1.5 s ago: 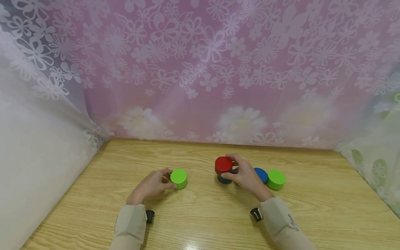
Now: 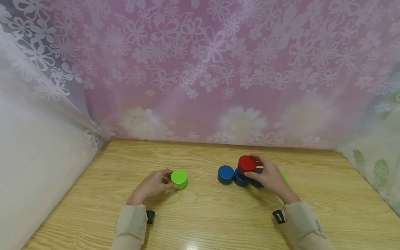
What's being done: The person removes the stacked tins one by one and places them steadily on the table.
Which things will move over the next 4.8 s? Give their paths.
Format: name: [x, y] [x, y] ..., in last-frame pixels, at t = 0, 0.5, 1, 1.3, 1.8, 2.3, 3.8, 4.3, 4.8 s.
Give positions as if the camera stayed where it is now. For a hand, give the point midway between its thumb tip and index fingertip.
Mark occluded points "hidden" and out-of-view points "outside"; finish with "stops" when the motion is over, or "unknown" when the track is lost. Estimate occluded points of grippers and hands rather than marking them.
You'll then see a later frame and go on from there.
red round tin: [247, 165] [254, 165] [262, 166] [267, 167] [273, 168] [281, 169] [294, 180] stops
right hand: [251, 164] [258, 163] [264, 164] [270, 165] [275, 166] [283, 168] [298, 178] [297, 179] [299, 174]

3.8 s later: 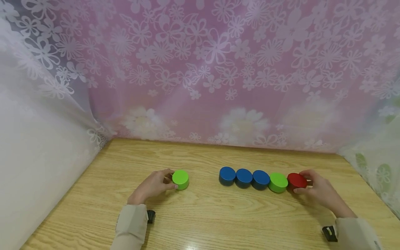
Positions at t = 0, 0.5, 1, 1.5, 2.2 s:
green round tin: [181, 179] [181, 179] [183, 179] [196, 175] [210, 175]
left hand: [182, 180] [182, 181] [183, 179] [197, 176] [211, 176]

